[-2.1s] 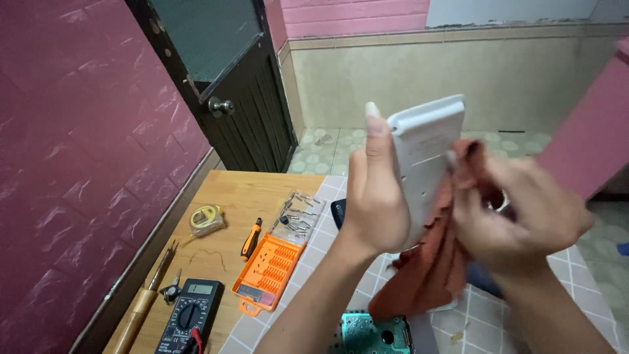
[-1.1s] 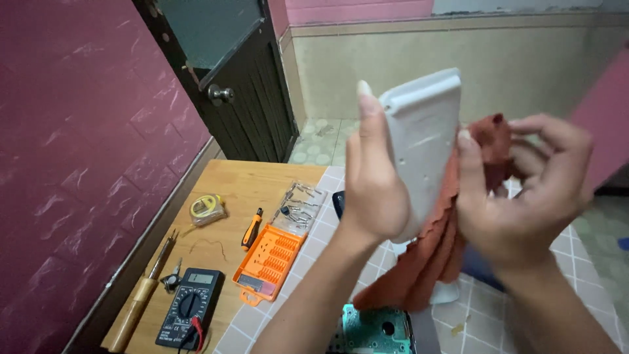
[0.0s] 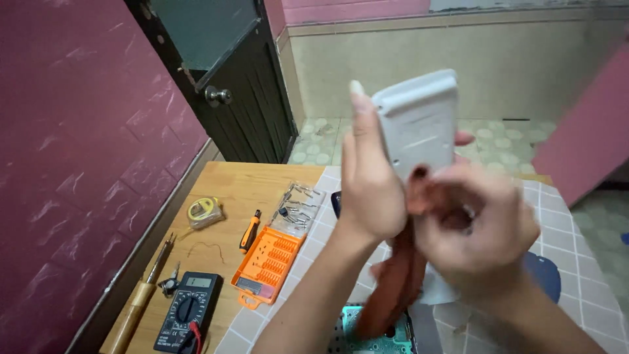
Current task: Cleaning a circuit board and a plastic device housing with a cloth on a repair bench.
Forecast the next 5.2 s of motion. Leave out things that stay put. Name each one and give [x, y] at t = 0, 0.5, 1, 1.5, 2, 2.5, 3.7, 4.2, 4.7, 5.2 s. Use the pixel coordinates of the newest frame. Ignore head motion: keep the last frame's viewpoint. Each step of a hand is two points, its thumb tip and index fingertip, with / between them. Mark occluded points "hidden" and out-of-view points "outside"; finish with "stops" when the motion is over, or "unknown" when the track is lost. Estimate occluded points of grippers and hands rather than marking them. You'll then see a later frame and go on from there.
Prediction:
white calculator back housing with screw holes: [421, 148] [386, 147] [391, 146] [381, 141] [380, 143] [376, 140] [373, 140] [343, 134] [365, 140] [382, 158]
rust-orange cloth: [405, 251] [406, 245] [392, 255] [392, 254] [398, 252] [389, 255] [382, 269] [398, 255] [383, 269] [407, 264]
left hand: [341, 92]/[445, 115] [318, 89]/[421, 95] [310, 88]/[416, 90] [306, 89]/[410, 86] [303, 90]/[408, 82] [298, 90]/[401, 80] [277, 107]/[381, 71] [252, 116]/[356, 71] [261, 117]/[356, 67] [283, 123]/[354, 74]
right hand: [422, 175]/[455, 166] [419, 175]/[446, 172] [410, 189]/[425, 190] [411, 189]/[424, 197] [421, 181]/[433, 184] [409, 183]/[425, 193] [405, 202]/[412, 210] [421, 194]/[432, 208] [412, 191]/[426, 205] [449, 198]/[468, 247]

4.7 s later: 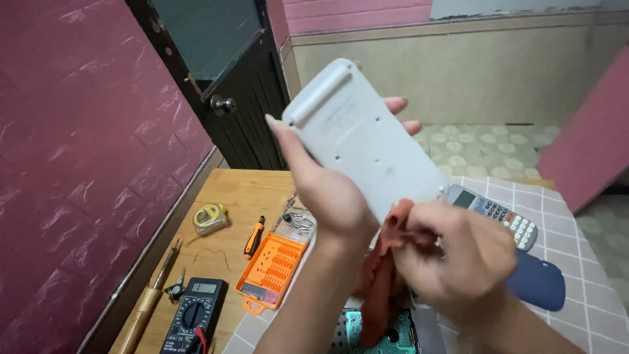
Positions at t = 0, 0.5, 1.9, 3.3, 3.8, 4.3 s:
white calculator back housing with screw holes: [365, 145] [384, 162] [275, 148] outside outside outside
rust-orange cloth: [383, 270] [408, 265] outside hidden hidden [590, 348]
left hand: [264, 125]/[354, 76] [285, 129]/[353, 82] [147, 134]/[220, 70] outside [477, 341]/[471, 293] [420, 288]/[419, 263]
right hand: [411, 194]/[425, 207] [448, 200]/[467, 249] [595, 212]/[600, 200] unknown

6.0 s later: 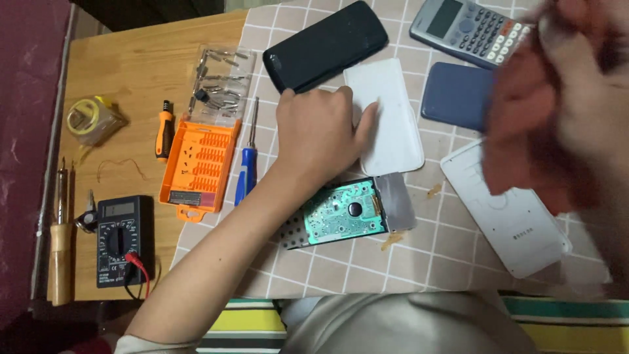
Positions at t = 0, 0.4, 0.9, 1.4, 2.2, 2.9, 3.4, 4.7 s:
rust-orange cloth: hidden [484, 141] [573, 152] [477, 119] [449, 109] [453, 95] outside outside
white calculator slide cover: [385, 116] [381, 101] [397, 120] [370, 139] [395, 160] [389, 126] hidden hidden
left hand: [372, 106]/[339, 120] [347, 94]/[332, 109] [381, 97]/[388, 89] [327, 66]/[399, 49] [353, 98]/[396, 136] [341, 73]/[423, 66] unknown

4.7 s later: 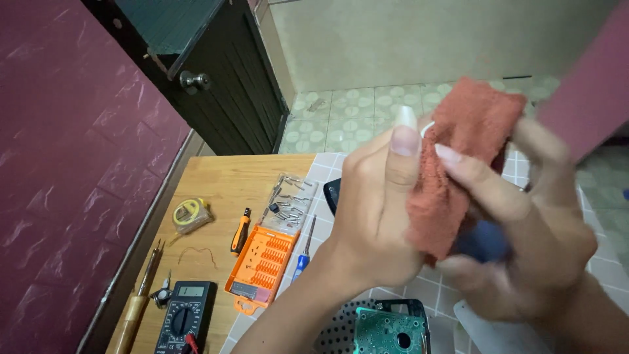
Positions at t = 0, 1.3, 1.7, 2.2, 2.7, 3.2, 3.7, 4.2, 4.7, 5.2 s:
rust-orange cloth: [460, 157] [490, 225] [496, 246] [489, 247] [486, 218] [467, 225] [471, 214] [437, 240] [440, 243] [432, 253]
white calculator slide cover: [427, 133] hidden hidden [425, 297] [441, 214] [422, 215] [423, 206] [442, 183] [387, 162] [396, 157]
left hand: [399, 132]/[436, 143] [482, 165]/[437, 255] [490, 174]/[451, 277] [496, 162]/[455, 258] [433, 113]/[495, 228] [436, 121]/[480, 203] [432, 123]/[403, 196] [419, 114]/[408, 198] [313, 105]/[366, 91] [306, 98]/[398, 106]
right hand: [453, 241]/[464, 137] [504, 200]/[506, 153] [489, 196]/[506, 190] [482, 192]/[493, 173] [489, 176]/[495, 144] [461, 188]/[470, 154] [445, 206]/[467, 133] [437, 223]/[466, 108] [423, 242]/[455, 111] [417, 247]/[448, 120]

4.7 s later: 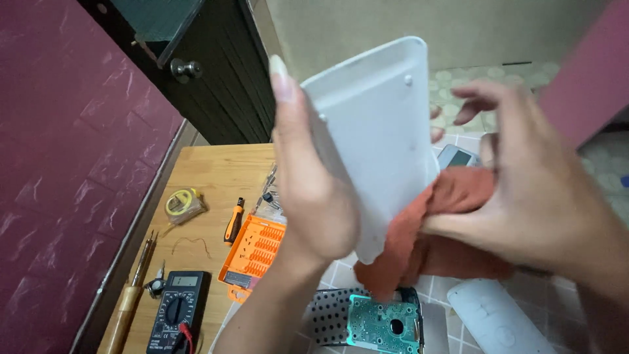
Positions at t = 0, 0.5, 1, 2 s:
rust-orange cloth: [432, 231] [425, 241] [429, 235] [461, 204]
white calculator slide cover: [375, 148] [385, 142] [368, 137] [419, 139]
left hand: [294, 87]/[353, 73] [289, 82]/[388, 89] [299, 100]/[330, 87] [390, 93]/[433, 177]
right hand: [415, 230]/[449, 95] [410, 236]/[442, 104] [416, 216]/[444, 106] [452, 146]/[500, 84]

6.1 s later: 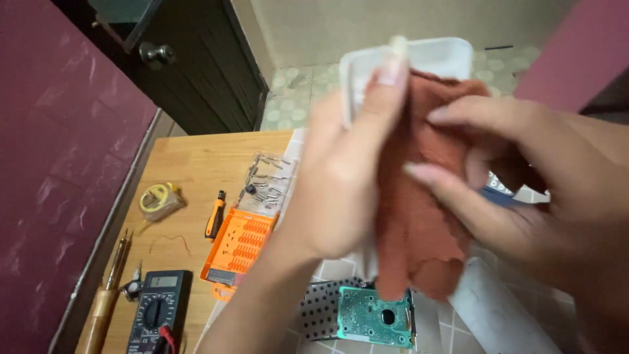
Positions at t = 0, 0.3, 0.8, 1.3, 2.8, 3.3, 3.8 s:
rust-orange cloth: [423, 187] [393, 178] [459, 184] [453, 233] [464, 183] [486, 178] [463, 205]
white calculator slide cover: [398, 113] [349, 112] [417, 131] hidden [484, 137] [491, 161] [445, 113]
left hand: [400, 58]/[470, 80] [269, 34]/[404, 25] [402, 70]/[439, 88] [424, 116]/[455, 75] unknown
right hand: [472, 155]/[503, 117] [374, 191]/[383, 189] [478, 103]/[488, 114] [469, 141]/[485, 143] [470, 141]/[466, 157] [477, 126]/[504, 113] [450, 178]/[443, 164]

